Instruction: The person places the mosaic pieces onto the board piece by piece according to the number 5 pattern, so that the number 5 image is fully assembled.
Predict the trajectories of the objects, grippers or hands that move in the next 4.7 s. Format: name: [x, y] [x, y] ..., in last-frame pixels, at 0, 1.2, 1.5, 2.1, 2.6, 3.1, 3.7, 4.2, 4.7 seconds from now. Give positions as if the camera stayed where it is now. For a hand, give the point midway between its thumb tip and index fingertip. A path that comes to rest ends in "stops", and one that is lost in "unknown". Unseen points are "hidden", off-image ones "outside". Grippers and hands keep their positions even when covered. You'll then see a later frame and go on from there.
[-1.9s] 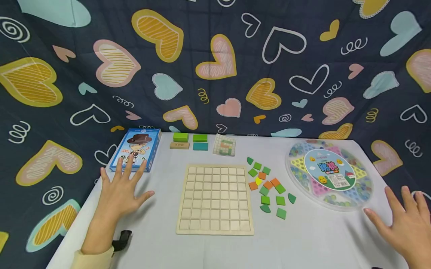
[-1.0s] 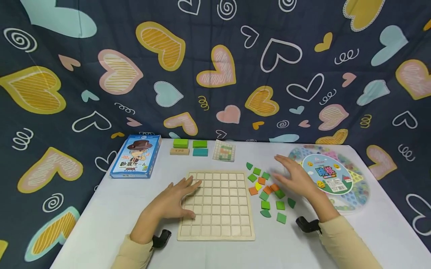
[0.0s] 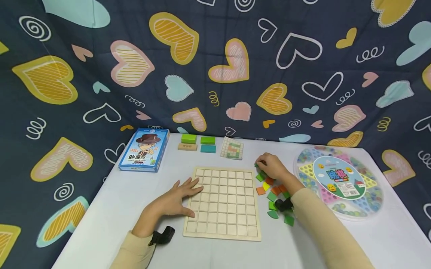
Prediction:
dark green quarter-circle tile: [257, 165] [214, 181] stops
orange square tile: [269, 181] [269, 181] [269, 181] [270, 180] [257, 177] [214, 189] stops
orange square tile: [261, 191] [261, 191] [261, 191] [261, 191] [261, 191] [261, 191] [261, 190] [261, 189] [215, 196]
right hand: [253, 164] [210, 180] [219, 173] [267, 180] [252, 178] [210, 189] [228, 185] [257, 189] [214, 196]

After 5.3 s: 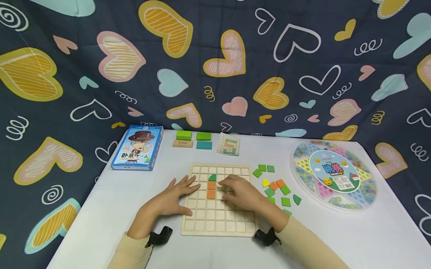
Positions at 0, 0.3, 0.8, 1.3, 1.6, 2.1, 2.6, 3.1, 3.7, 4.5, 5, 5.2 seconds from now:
orange square tile: [273, 186] [273, 185] [268, 185] [221, 195] stops
orange square tile: [280, 183] [280, 183] [280, 183] [280, 183] [280, 183] [283, 183] [263, 184] [229, 195] stops
green square tile: [257, 173] [257, 173] [257, 173] [257, 173] [257, 173] [257, 173] [257, 173] [257, 173] [257, 174] [220, 178] stops
right hand: [220, 191] [263, 184] [263, 186] [217, 195] [222, 191] [282, 182] [256, 186] [226, 196] [255, 173] [216, 180] [229, 171] [254, 167]

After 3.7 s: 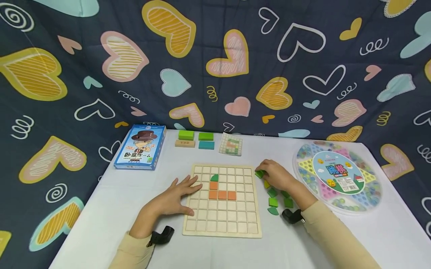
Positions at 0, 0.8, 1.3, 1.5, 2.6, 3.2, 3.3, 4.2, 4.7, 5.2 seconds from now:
green square tile: [259, 174] [223, 178] stops
green square tile: [265, 169] [265, 169] [265, 169] [266, 168] [231, 178] stops
green square tile: [273, 169] [273, 169] [273, 169] [273, 169] [274, 169] [239, 179] stops
yellow quarter-circle tile: [267, 185] [267, 185] [267, 185] [267, 185] [267, 185] hidden hidden [261, 183] [242, 196] [241, 196]
right hand: [257, 173] [218, 180] [231, 171] [257, 167] [265, 168] [235, 180] [237, 177] [259, 181] [236, 193] [244, 187]

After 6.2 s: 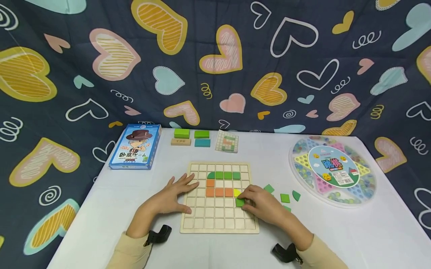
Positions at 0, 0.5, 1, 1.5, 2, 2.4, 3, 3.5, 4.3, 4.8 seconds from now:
green square tile: [269, 188] [269, 189] [251, 202] [239, 212] stops
dark green quarter-circle tile: [296, 196] [296, 196] [296, 196] [296, 196] [296, 194] [293, 193] [259, 212] [240, 221] stops
green square tile: [270, 198] [270, 198] [270, 198] [270, 198] [270, 198] [270, 198] [270, 198] [270, 198] [270, 196] [233, 221]
right hand: [238, 203] [262, 189] [249, 202] [241, 210] [291, 195] [291, 195] [255, 213] [235, 225] [268, 197] [230, 223]

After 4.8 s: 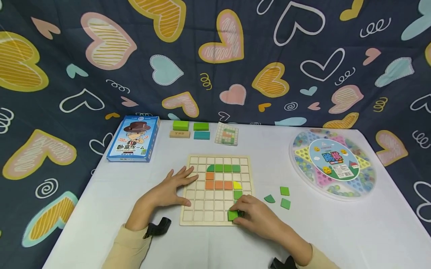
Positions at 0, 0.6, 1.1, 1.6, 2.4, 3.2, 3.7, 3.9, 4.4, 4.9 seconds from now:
green square tile: [286, 203] [285, 203] [259, 206] [220, 217] stops
dark green quarter-circle tile: [269, 199] [269, 199] [269, 199] [269, 199] hidden [221, 214] [210, 215] stops
green square tile: [285, 191] [285, 191] [285, 191] [285, 191] [285, 191] [285, 191] [285, 191] [285, 191] [285, 191] [226, 203]
right hand: [230, 217] [266, 200] [255, 208] [215, 219] [241, 203] [218, 215] [204, 218] [209, 213] [282, 191] [223, 203]

